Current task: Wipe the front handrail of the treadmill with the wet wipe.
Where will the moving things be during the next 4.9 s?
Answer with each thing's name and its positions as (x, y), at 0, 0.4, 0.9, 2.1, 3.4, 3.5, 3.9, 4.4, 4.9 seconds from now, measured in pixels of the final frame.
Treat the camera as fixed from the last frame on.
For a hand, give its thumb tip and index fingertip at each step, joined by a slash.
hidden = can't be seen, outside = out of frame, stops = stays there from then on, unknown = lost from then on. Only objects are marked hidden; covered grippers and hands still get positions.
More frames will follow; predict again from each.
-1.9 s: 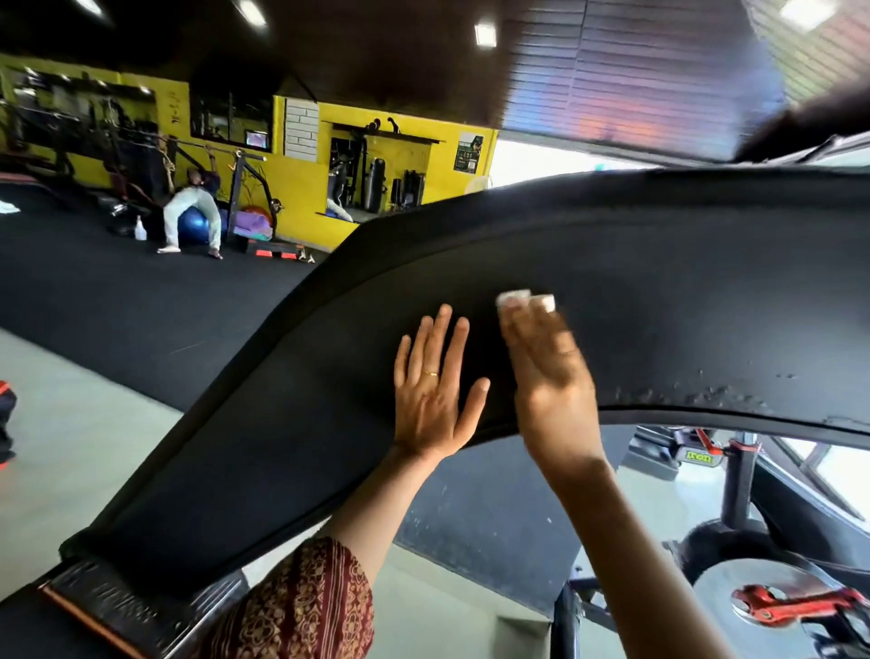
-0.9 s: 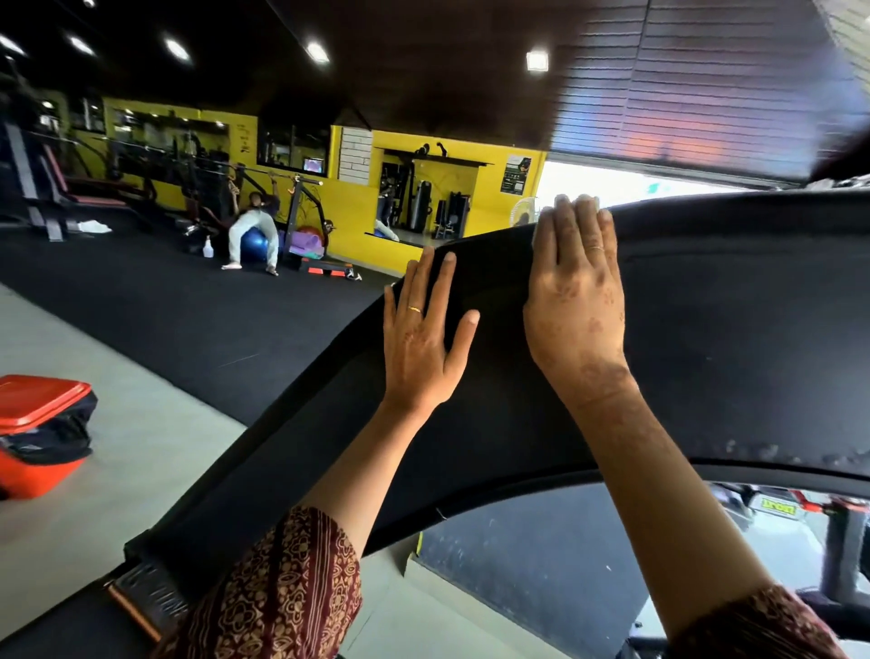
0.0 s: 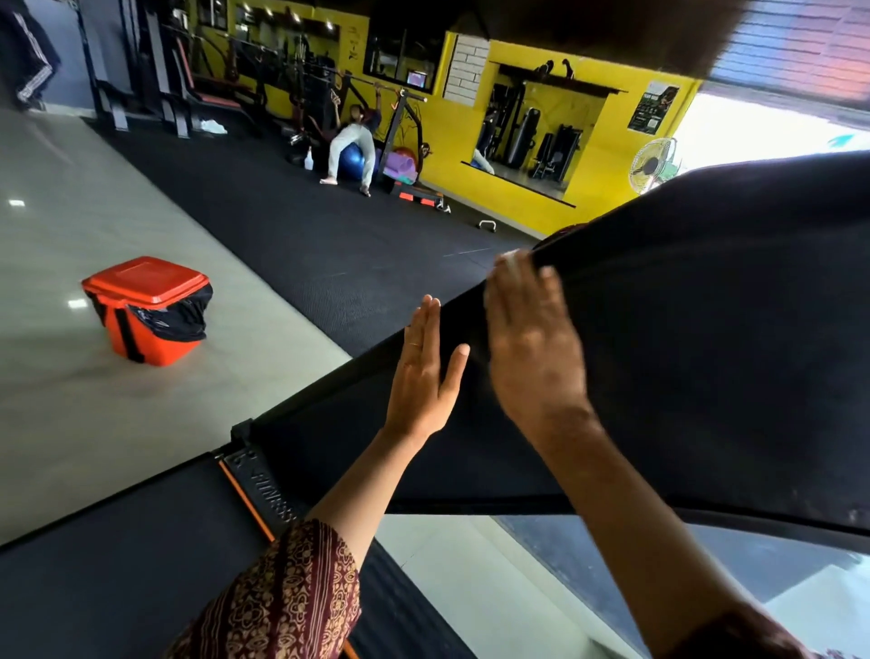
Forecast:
white wet wipe: (513, 260) (554, 303) (546, 415) (727, 388) outside outside outside outside hidden
left hand: (470, 344)/(432, 303) (487, 372)/(448, 329) (547, 444)/(502, 387) (692, 420)/(623, 336) outside outside outside outside outside
right hand: (504, 326)/(499, 276) (556, 375)/(536, 317) (585, 464)/(548, 408) (760, 452)/(738, 381) outside outside outside outside unknown

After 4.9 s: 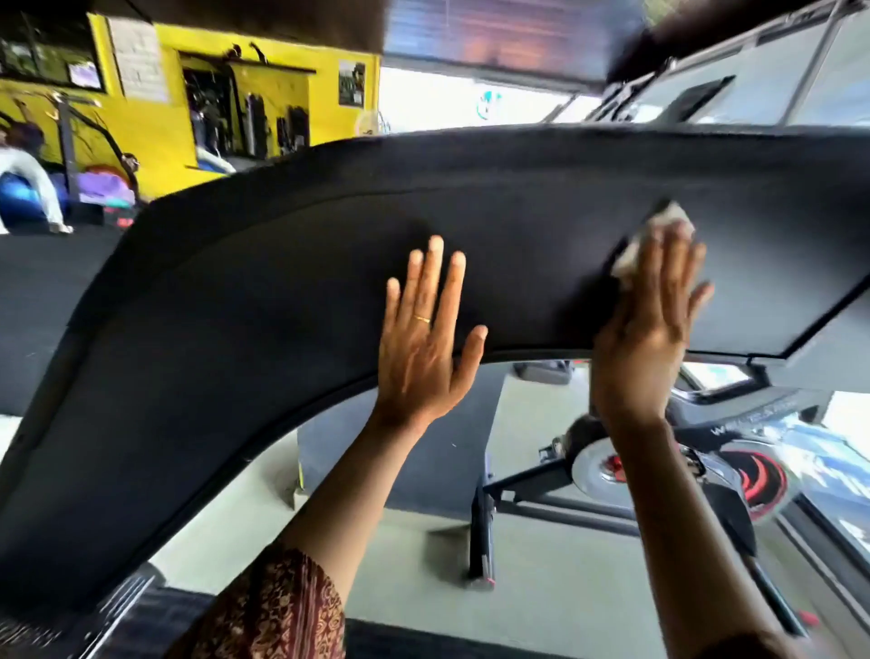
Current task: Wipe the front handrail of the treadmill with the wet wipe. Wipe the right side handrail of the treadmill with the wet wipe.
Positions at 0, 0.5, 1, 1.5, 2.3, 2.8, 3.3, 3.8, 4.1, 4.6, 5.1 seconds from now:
white wet wipe: (651, 238) (710, 288) (861, 207) outside hidden hidden hidden hidden hidden hidden hidden
left hand: (479, 312)/(444, 247) (576, 283)/(505, 244) (790, 131)/(770, 166) outside unknown
right hand: (639, 300)/(660, 245) (722, 362)/(697, 290) (865, 204)/(831, 212) outside unknown

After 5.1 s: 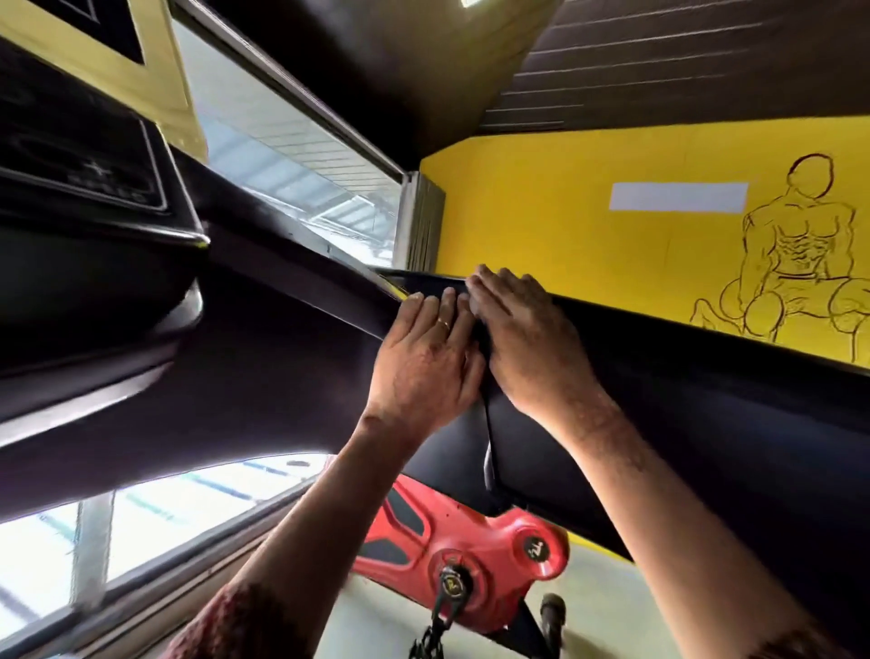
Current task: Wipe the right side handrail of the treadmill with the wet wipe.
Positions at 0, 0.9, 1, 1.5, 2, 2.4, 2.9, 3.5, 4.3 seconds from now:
white wet wipe: (541, 329) (617, 396) (565, 386) (609, 443) (716, 423) (695, 411) (550, 325) outside outside
left hand: (468, 338)/(450, 300) (474, 403)/(480, 343) (479, 407)/(479, 347) (544, 452)/(525, 386) (545, 452)/(526, 387) (545, 454)/(526, 388) (537, 398)/(509, 336) (795, 484)/(782, 399) (790, 489)/(779, 409)
right hand: (496, 318)/(481, 278) (607, 436)/(625, 379) (543, 443)/(554, 389) (632, 493)/(618, 428) (735, 494)/(763, 432) (738, 500)/(736, 419) (575, 373)/(563, 297) outside outside

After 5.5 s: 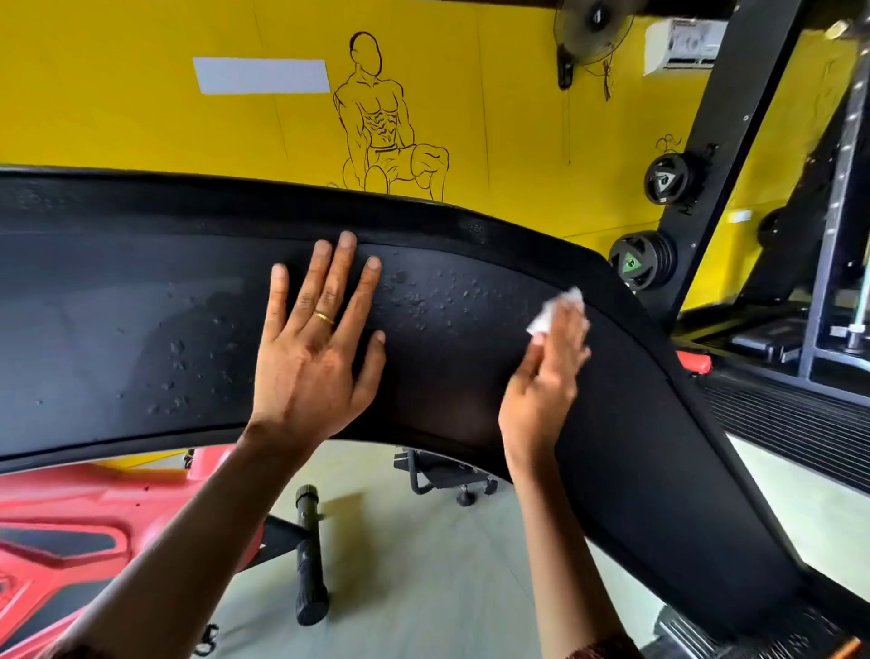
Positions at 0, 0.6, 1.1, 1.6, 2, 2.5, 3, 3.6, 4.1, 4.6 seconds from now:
white wet wipe: (556, 312) (600, 276) (662, 349) (669, 396) (618, 414) (594, 477) (525, 457) (340, 400) (400, 318) (481, 304)
left hand: (376, 318)/(362, 251) (474, 298)/(458, 229) (567, 340)/(574, 277) (548, 369)/(562, 317) (493, 392)/(507, 342) (465, 420)/(478, 370) (431, 431)/(438, 381) (256, 431)/(248, 375) (218, 409)/(186, 345) (268, 343)/(233, 276)
right hand: (538, 338)/(554, 304) (612, 284)/(621, 257) (660, 366)/(676, 343) (654, 402)/(680, 396) (607, 424)/(621, 404) (570, 481)/(597, 465) (510, 469)/(535, 451) (351, 438)/(349, 387) (400, 359)/(420, 314) (466, 334)/(497, 297)

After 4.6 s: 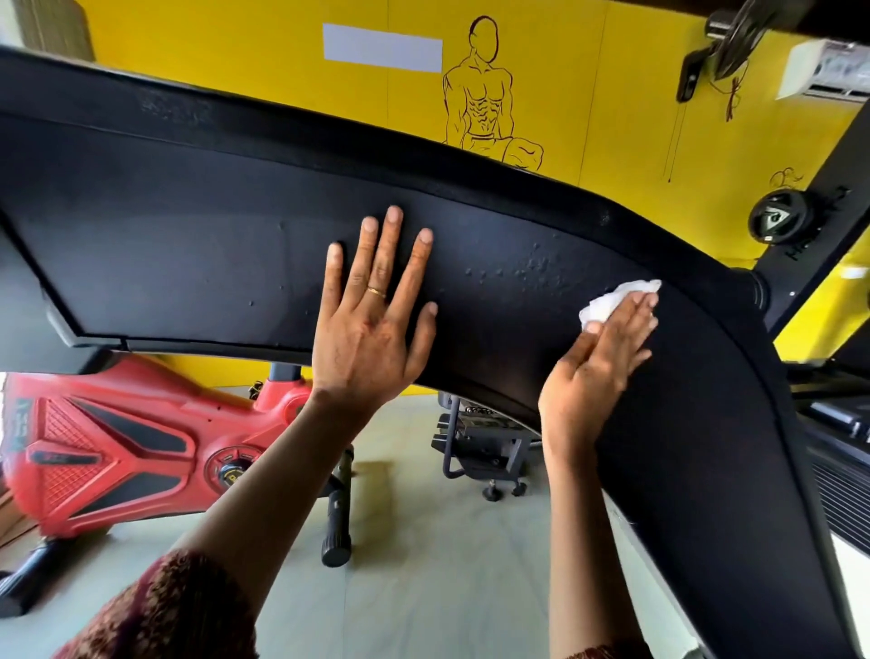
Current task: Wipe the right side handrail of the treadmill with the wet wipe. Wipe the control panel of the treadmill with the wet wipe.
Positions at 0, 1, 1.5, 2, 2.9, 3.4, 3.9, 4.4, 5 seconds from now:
white wet wipe: (617, 302) (469, 311) (404, 151) outside outside outside hidden hidden hidden
left hand: (427, 295)/(414, 229) (422, 300)/(412, 241) (318, 96)/(287, 118) outside outside unknown
right hand: (596, 327)/(633, 297) (475, 347)/(479, 308) (406, 161)/(405, 146) outside outside outside unknown

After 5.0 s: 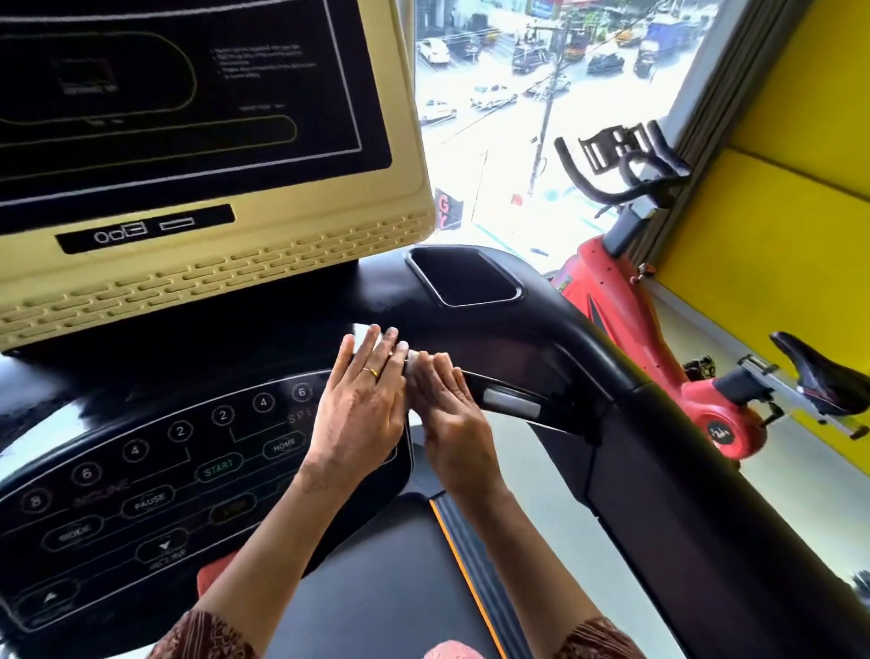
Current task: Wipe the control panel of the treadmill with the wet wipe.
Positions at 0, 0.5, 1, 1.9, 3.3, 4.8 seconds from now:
white wet wipe: (412, 361) (485, 372) (481, 387) (570, 449) (419, 348) (406, 392)
left hand: (396, 374)/(390, 342) (460, 397)/(453, 364) (461, 397)/(453, 363) (459, 395)/(453, 361) (366, 385)/(355, 348) (359, 421)/(340, 381)
right hand: (424, 398)/(418, 367) (487, 414)/(493, 375) (499, 422)/(496, 375) (595, 496)/(586, 439) (400, 379)/(415, 343) (425, 421)/(419, 387)

